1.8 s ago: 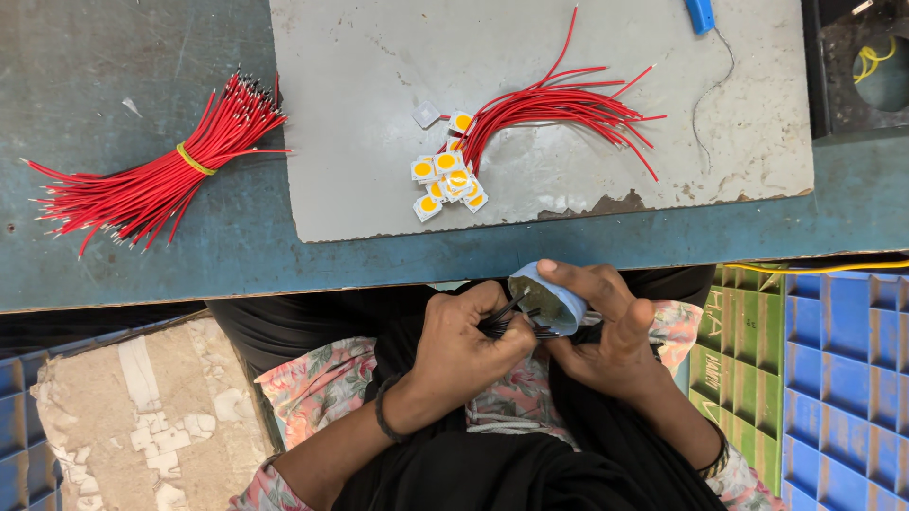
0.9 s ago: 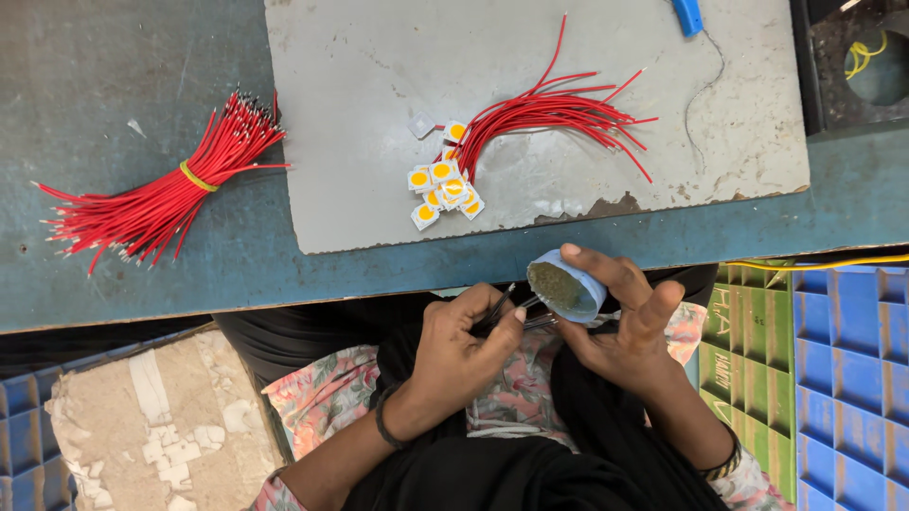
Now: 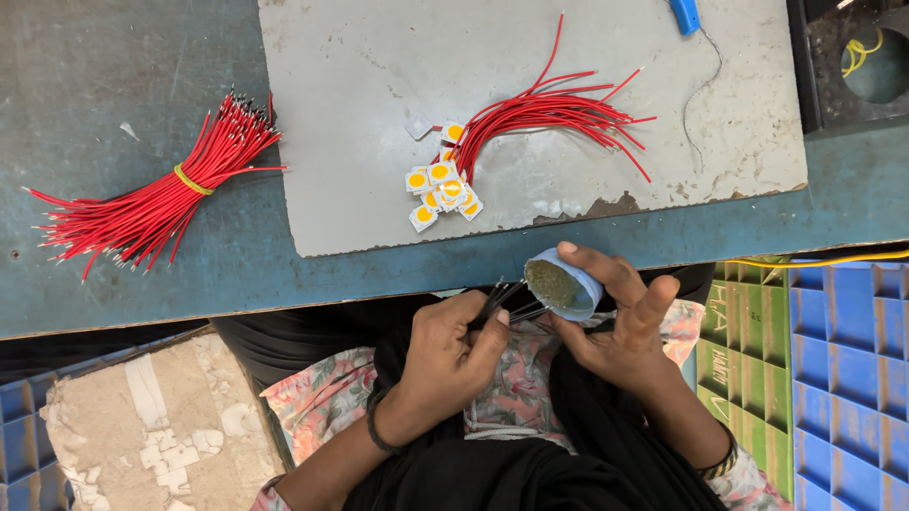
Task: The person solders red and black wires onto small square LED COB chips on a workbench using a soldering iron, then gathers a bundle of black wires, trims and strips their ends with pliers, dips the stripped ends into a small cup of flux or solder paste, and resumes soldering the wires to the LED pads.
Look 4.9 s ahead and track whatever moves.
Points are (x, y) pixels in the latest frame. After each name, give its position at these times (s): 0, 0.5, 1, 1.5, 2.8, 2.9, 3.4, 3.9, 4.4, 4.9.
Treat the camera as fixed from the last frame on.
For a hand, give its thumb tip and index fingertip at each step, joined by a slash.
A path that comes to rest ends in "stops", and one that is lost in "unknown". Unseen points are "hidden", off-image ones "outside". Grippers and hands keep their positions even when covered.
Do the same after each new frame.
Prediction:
small blue flux cup: (562, 284) (555, 295) (550, 303) (541, 306) (543, 300) (542, 300) (538, 306) (551, 297) (556, 290) (557, 287)
bunch of black wires: (496, 304) (488, 307) (497, 317) (499, 324) (498, 320) (499, 321) (504, 322) (498, 318) (498, 315) (527, 360)
left hand: (501, 316)/(490, 334) (504, 320)/(488, 335) (513, 325)/(492, 342) (517, 328)/(496, 347) (524, 323)/(493, 337) (523, 323)/(495, 337) (529, 326)/(510, 329) (524, 324)/(495, 337) (528, 325)/(501, 333) (529, 364)/(505, 357)
right hand: (554, 302)/(674, 276) (547, 310)/(666, 299) (545, 312)/(662, 319) (532, 317)/(646, 321) (537, 315)/(643, 297) (534, 316)/(639, 298) (531, 319)/(638, 313) (545, 311)/(660, 298) (545, 314)/(670, 280) (548, 313)/(683, 269)

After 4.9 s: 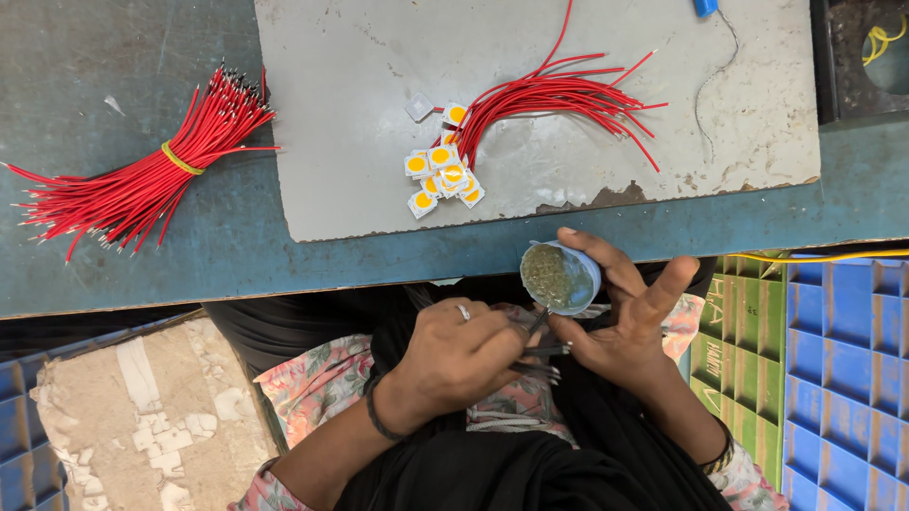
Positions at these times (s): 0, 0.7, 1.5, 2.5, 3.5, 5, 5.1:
bunch of black wires: (527, 351) (495, 303) (486, 299) (488, 299) (494, 294) (484, 309) (484, 308)
left hand: (529, 355)/(505, 347) (516, 321)/(488, 330) (508, 318)/(498, 323) (514, 313)/(500, 321) (505, 307)/(483, 324) (490, 322)/(475, 331) (490, 322)/(476, 331)
right hand: (549, 303)/(693, 261) (558, 300)/(708, 264) (553, 301)/(698, 269) (541, 303)/(668, 286) (557, 297)/(696, 268) (548, 300)/(686, 272) (547, 301)/(684, 274)

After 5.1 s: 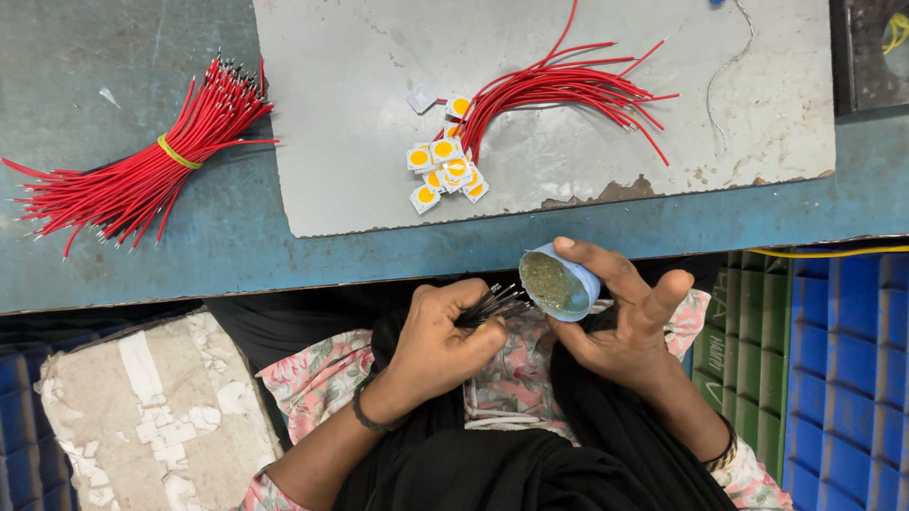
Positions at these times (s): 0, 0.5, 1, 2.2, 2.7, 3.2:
small blue flux cup: (558, 282) (557, 281) (554, 283) (737, 100) (728, 59) (729, 28)
bunch of black wires: (486, 307) (486, 305) (489, 302) hidden hidden (357, 103)
right hand: (549, 300)/(691, 275) (546, 298)/(687, 272) (543, 302)/(680, 274) (674, 127)/(864, 28) (672, 85)/outside (703, 61)/(752, 14)

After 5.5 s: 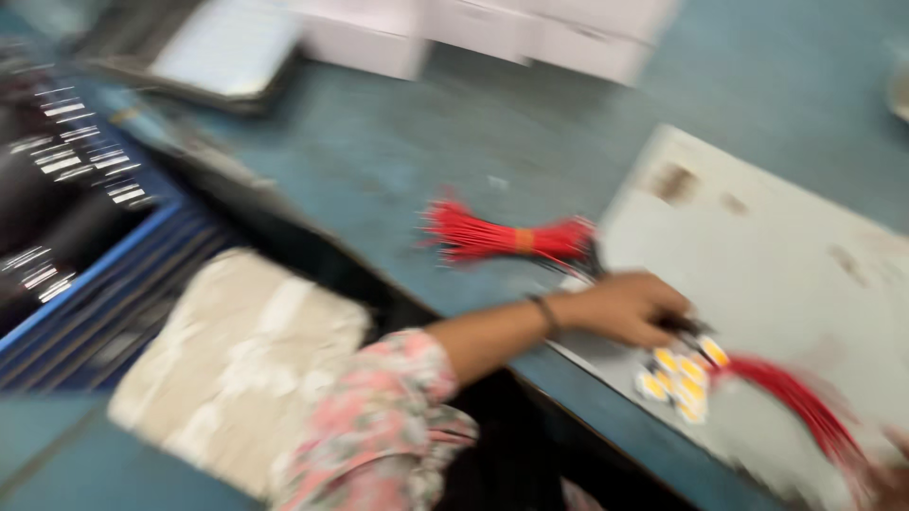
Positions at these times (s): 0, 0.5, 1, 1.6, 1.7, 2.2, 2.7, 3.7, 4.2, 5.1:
bunch of black wires: (673, 321) (613, 308) (605, 294) (603, 306) (601, 311) (601, 323) stops
yellow and blue soldering iron: hidden (794, 431) (709, 326) (706, 329) (717, 344) (721, 364) (848, 456) (808, 503) (797, 497) outside
square LED chip with red wire: (674, 332) (674, 332) (674, 332) (669, 340) (668, 341) (664, 347) stops
left hand: (671, 345)/(678, 327) (644, 347)/(655, 331) (620, 326)/(617, 317) (618, 337)/(635, 321) (613, 337)/(636, 325) (626, 353)/(653, 338) (629, 354)/(654, 340) (626, 357)/(653, 341) stops

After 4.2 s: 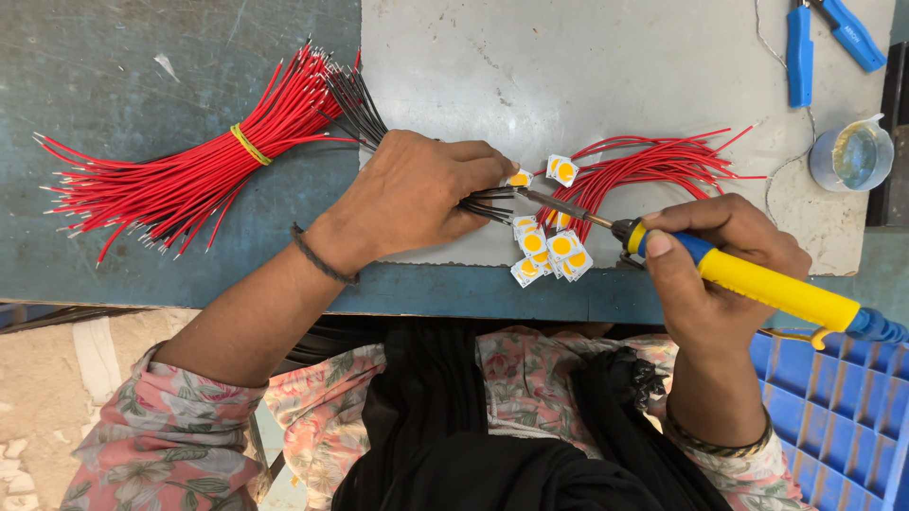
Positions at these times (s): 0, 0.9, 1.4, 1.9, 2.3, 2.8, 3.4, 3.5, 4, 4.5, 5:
bunch of black wires: (436, 187) (436, 186) (435, 187) (421, 148) (410, 155) (402, 123) (417, 166) (420, 166) (429, 166) (433, 164) (429, 159)
yellow and blue soldering iron: (686, 250) (730, 247) (661, 158) (642, 100) (596, 20) (590, 76) (588, 129) (591, 127) (671, 162) (750, 220) (687, 231)
square LED chip with red wire: (518, 179) (518, 178) (516, 182) (498, 127) (494, 139) (484, 79) (496, 126) stops
square LED chip with red wire: (562, 170) (562, 170) (562, 170) (546, 65) (538, 66) (513, 140) (512, 150) stops
left hand: (483, 209)/(504, 172) (480, 212)/(508, 171) (477, 216)/(502, 175) (461, 163)/(469, 143) (452, 177)/(462, 157) (447, 130)/(450, 108) (479, 186)/(488, 157) (477, 185)/(494, 152) (483, 190)/(486, 161) (489, 199)/(500, 151) (484, 189)/(493, 159)
right hand: (660, 227)/(669, 224) (708, 218)/(713, 212) (620, 183)/(636, 162) (581, 163)/(603, 109) (544, 94)/(565, 20) (529, 134)/(565, 86) (536, 173)/(560, 137) (538, 171)/(565, 136) (629, 194)/(655, 155) (792, 233)/(792, 207) (661, 214)/(678, 203)

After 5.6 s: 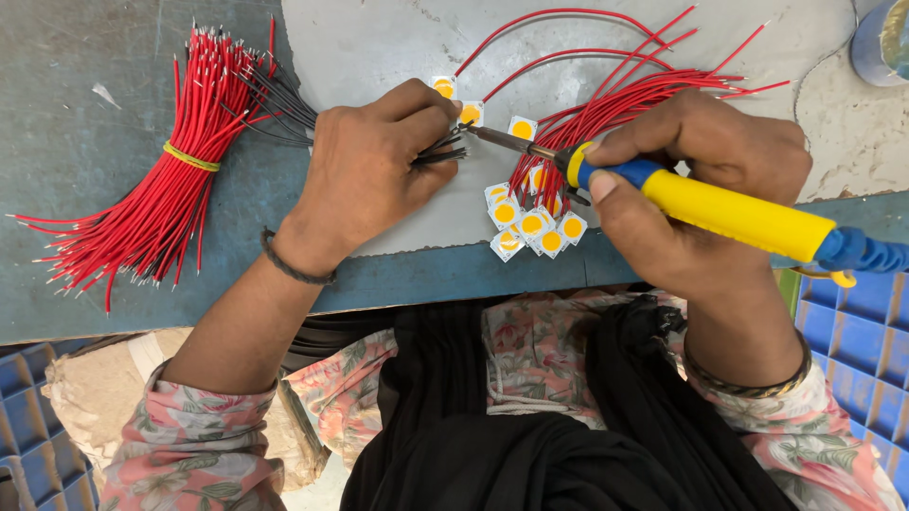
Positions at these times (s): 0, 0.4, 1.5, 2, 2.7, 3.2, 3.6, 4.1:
bunch of black wires: (381, 143) (380, 144) (371, 154) (372, 160) (380, 157) (368, 154) stops
yellow and blue soldering iron: (646, 182) (676, 164) outside outside outside outside outside outside
square LED chip with red wire: (470, 115) (470, 115) (466, 130) stops
left hand: (446, 161)/(450, 120) (447, 164)/(448, 125) (439, 166)/(428, 156) (438, 166)/(434, 152) (445, 180)/(454, 128) (440, 181)/(440, 143) stops
right hand: (601, 165)/(618, 152) (660, 152)/(678, 142) outside outside outside outside outside outside

